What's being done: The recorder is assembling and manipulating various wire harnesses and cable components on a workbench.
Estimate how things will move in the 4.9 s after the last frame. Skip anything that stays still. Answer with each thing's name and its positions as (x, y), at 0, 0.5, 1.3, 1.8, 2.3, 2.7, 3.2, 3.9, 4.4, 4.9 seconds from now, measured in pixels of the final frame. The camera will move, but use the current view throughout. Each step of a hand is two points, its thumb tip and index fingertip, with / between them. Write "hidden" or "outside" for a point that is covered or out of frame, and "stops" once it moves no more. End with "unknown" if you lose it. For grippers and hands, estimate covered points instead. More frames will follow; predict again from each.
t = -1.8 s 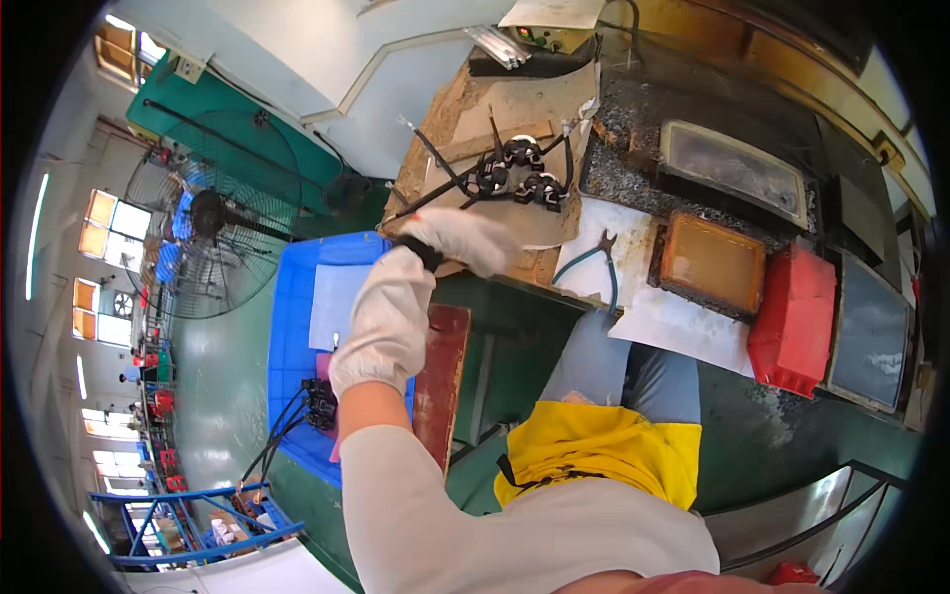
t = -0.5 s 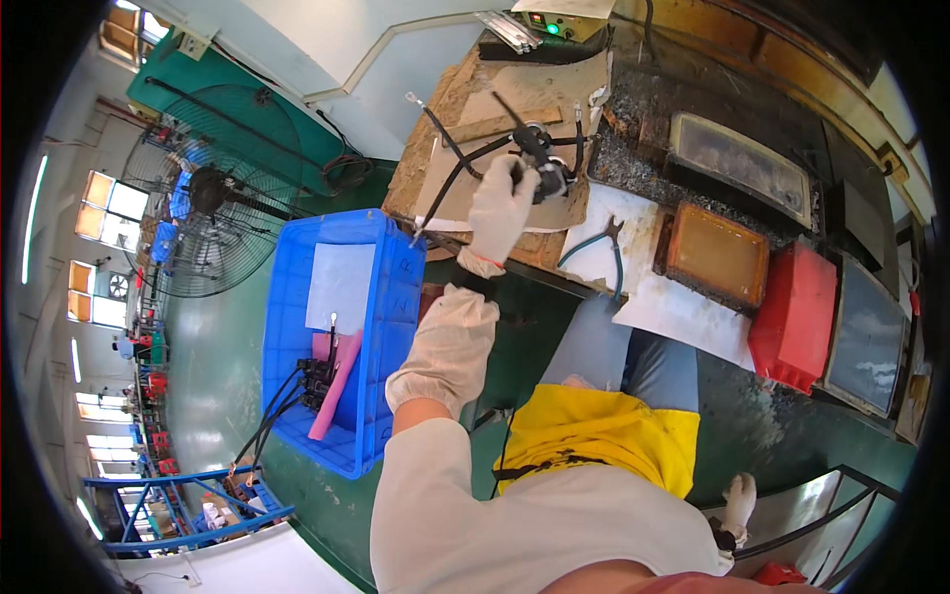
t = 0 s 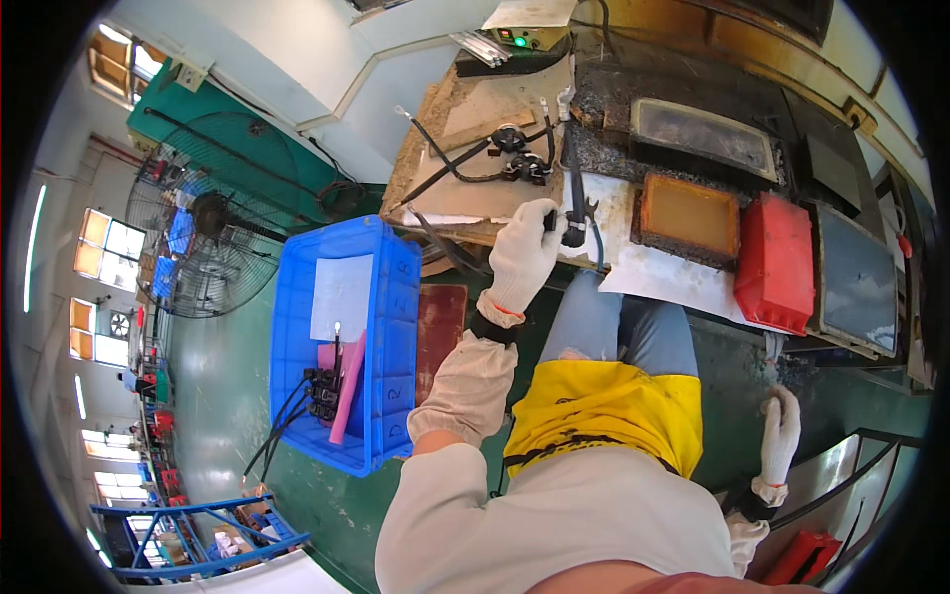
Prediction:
black coil assembly with cables: (572, 227) (604, 264) (817, 455) outside outside outside outside hidden hidden hidden
left hand: (560, 219)/(549, 209) (599, 254)/(587, 242) (750, 379)/(779, 370) (767, 438)/(808, 439) (725, 405)/(743, 393) (717, 414)/(729, 401) (716, 422)/(726, 407) (711, 371)/(710, 357) (565, 232)/(567, 229) (486, 204)/(491, 203)
right hand: (778, 402)/(777, 389) (757, 395)/(757, 378) (790, 458)/(824, 448) outside outside outside unknown

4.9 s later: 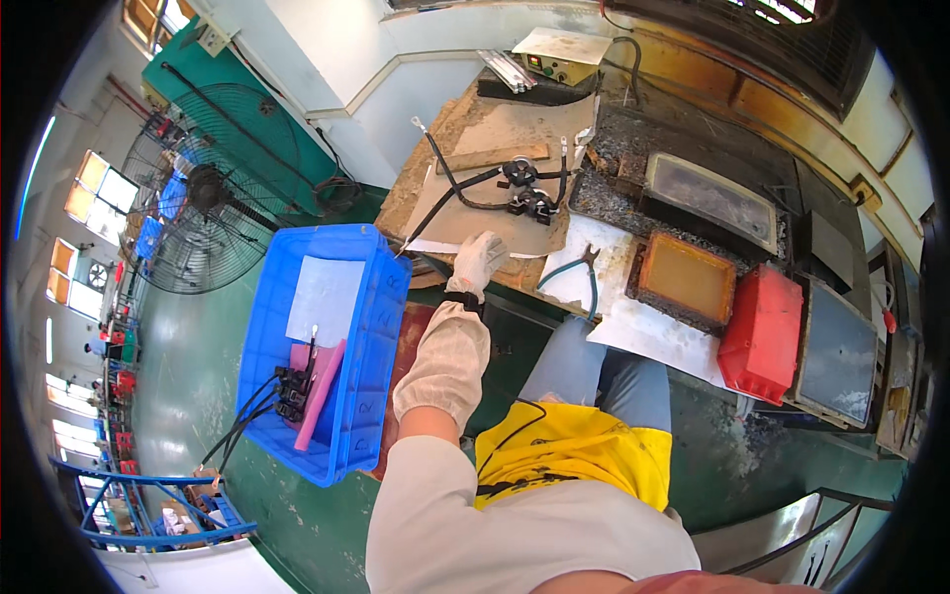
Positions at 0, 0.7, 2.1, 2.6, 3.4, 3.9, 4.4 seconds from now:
black coil assembly with cables: (534, 203) (534, 205) (697, 458) (765, 484) (773, 510) (769, 496) (773, 526)
black coil assembly with cables: (518, 172) (518, 172) (518, 172) (518, 172) (517, 175) (515, 179) (504, 156)
left hand: (488, 233)/(492, 231) (527, 217)/(513, 204) (691, 437)/(696, 422) (626, 296)/(626, 280) (513, 197)/(493, 175) (515, 190)/(502, 188) (496, 162)/(485, 160)
right hand: (659, 508)/(659, 508) (662, 498)/(665, 500) (687, 468)/(721, 427) (764, 513)/(776, 469) (770, 533)/(787, 486) (772, 522)/(780, 477) (768, 556)/(785, 522)

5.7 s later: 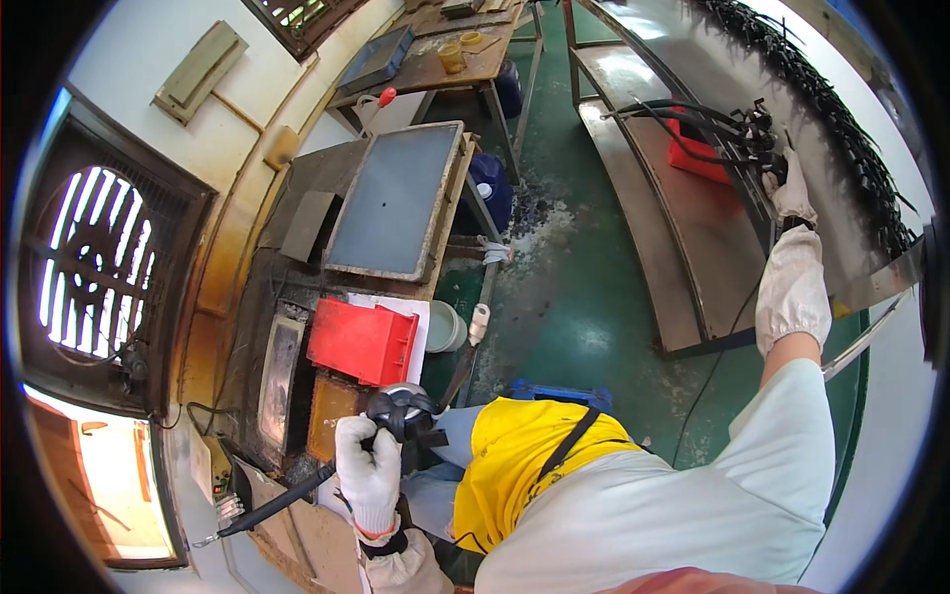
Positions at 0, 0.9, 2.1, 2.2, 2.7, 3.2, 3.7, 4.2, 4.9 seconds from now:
black coil assembly with cables: (401, 414) (549, 359) (779, 177) (778, 177) (767, 168) (762, 158) (736, 114) (743, 127) (715, 142)
left hand: (378, 437)/(373, 432) (532, 350)/(527, 342) (508, 402)/(496, 375) (506, 405)/(494, 380) (530, 409)/(522, 389) (555, 408)/(552, 391) (563, 403)/(560, 387) (557, 407)/(552, 392) (551, 417)/(545, 403)
right hand: (783, 147)/(776, 153) (550, 379)/(548, 323) (796, 180)/(793, 186) (793, 186)/(797, 191) (780, 182)/(799, 175) (783, 174)/(793, 159) (751, 131)/(761, 116) (767, 142)/(776, 147) (739, 179)/(749, 152)

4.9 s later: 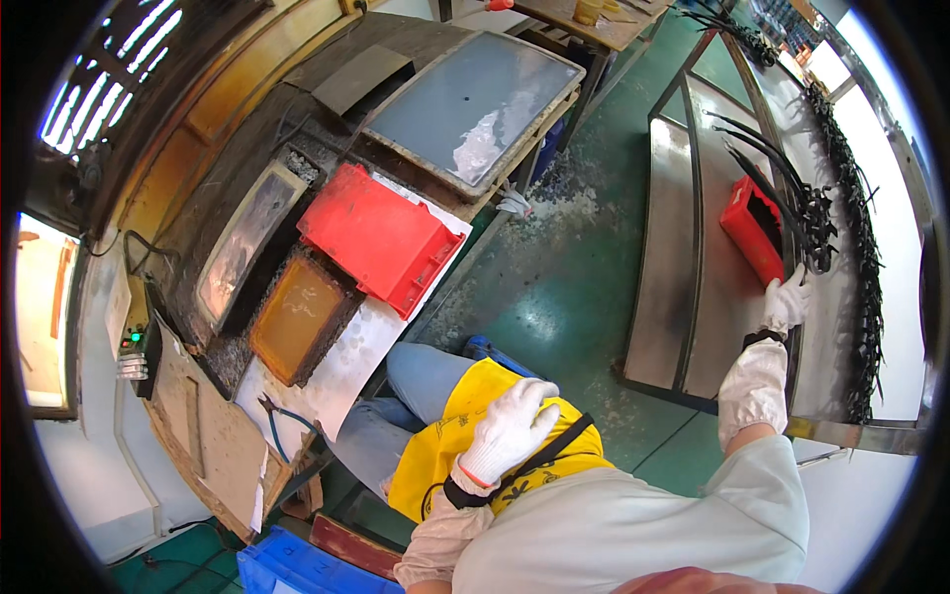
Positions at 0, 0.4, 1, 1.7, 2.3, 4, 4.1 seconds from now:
teal-handled pliers: (278, 414) (278, 414) (278, 414) (278, 414) (278, 414) (674, 249) (683, 247)
left hand: (553, 409)/(551, 391) (538, 410)/(534, 395) (492, 420)/(490, 404) (519, 406)/(514, 391) (290, 427)/(280, 429) (672, 284)/(664, 279) (682, 280)/(675, 275)
right hand: (779, 281)/(801, 267) (761, 299)/(770, 297) (771, 301)/(776, 306) (782, 296)/(787, 296) (776, 284)/(787, 287) (759, 314)/(772, 309) (758, 313)/(771, 309)

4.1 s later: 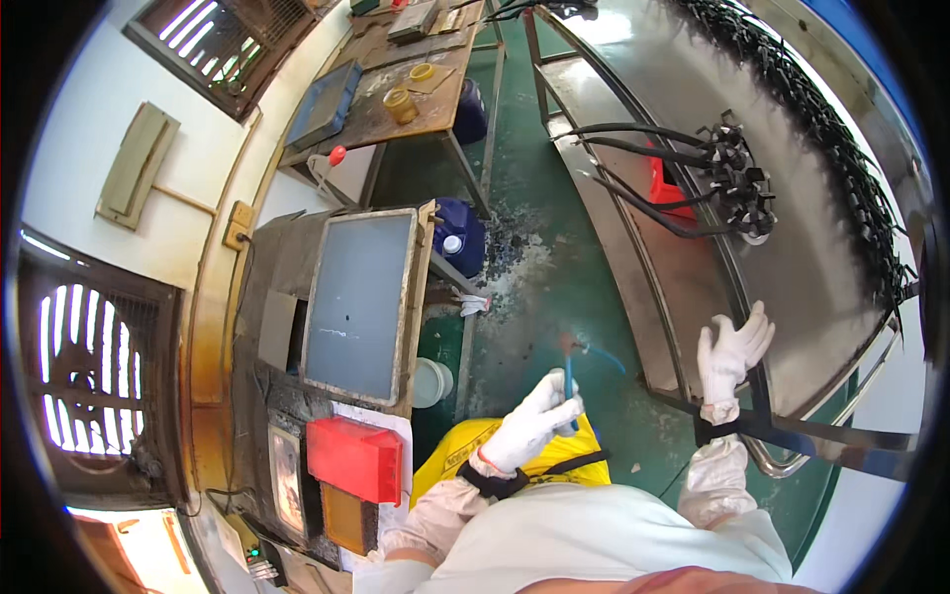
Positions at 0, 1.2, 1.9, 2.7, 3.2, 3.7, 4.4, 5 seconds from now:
black coil assembly with cables: (732, 163) (741, 176) (730, 141) (726, 151) (724, 147) (727, 147) (724, 144) (711, 114)
teal-handled pliers: (570, 368) (734, 163) (726, 169) (840, 205) (831, 247) (829, 255) (835, 259) (761, 173)
left hand: (577, 405)/(578, 391) (627, 162)/(636, 166) (642, 91)/(662, 103) (732, 224)/(725, 209) (719, 248)/(719, 233) (720, 249)/(721, 237) (721, 246)/(724, 233) (581, 121)/(600, 128)
right hand: (716, 329)/(729, 316) (743, 218)/(759, 185) (733, 213)/(747, 190) (824, 310)/(859, 273) (807, 361)/(843, 316) (805, 365)/(839, 325) (810, 356)/(844, 331) (765, 238)/(780, 210)

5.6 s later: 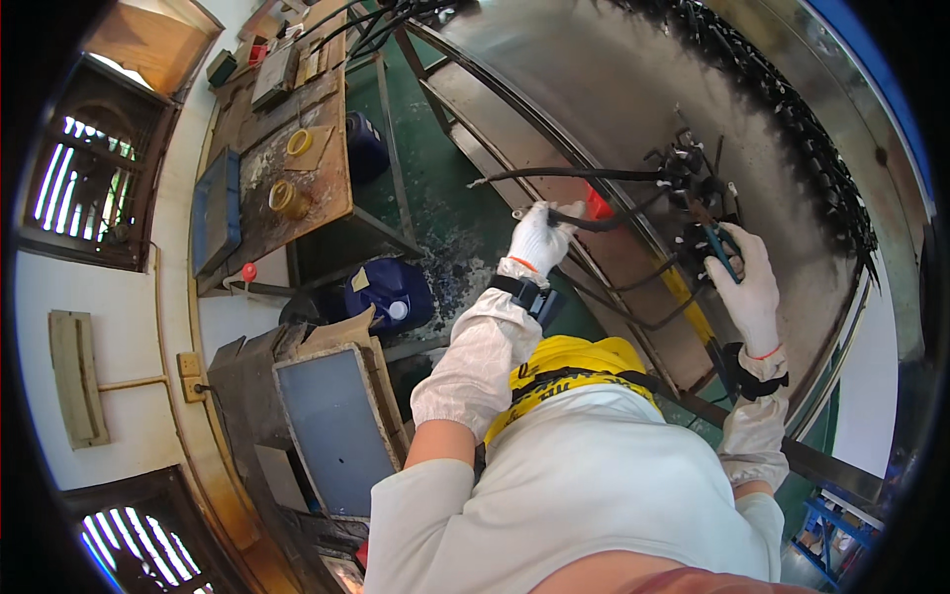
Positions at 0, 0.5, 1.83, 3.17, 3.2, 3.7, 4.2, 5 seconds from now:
black coil assembly with cables: (683, 162) (683, 165) (697, 175) (720, 182) (719, 183) (726, 187) (723, 187) (714, 184)
teal-handled pliers: (711, 235) (744, 259) (792, 319) (775, 381) (774, 382) (784, 391) (772, 387) (776, 388)
left hand: (542, 202)/(548, 204) (523, 231)/(535, 229) (714, 258)/(708, 253) (683, 328)/(694, 314) (682, 328)/(694, 314) (680, 328)/(688, 317) (679, 334)/(690, 319) (688, 346)/(686, 322)
right hand: (713, 262)/(726, 227) (742, 283)/(757, 251) (774, 347)/(809, 321) (787, 419)/(804, 378) (787, 418)/(803, 378) (788, 418)/(811, 383) (779, 414)/(800, 382) (780, 409)/(802, 379)

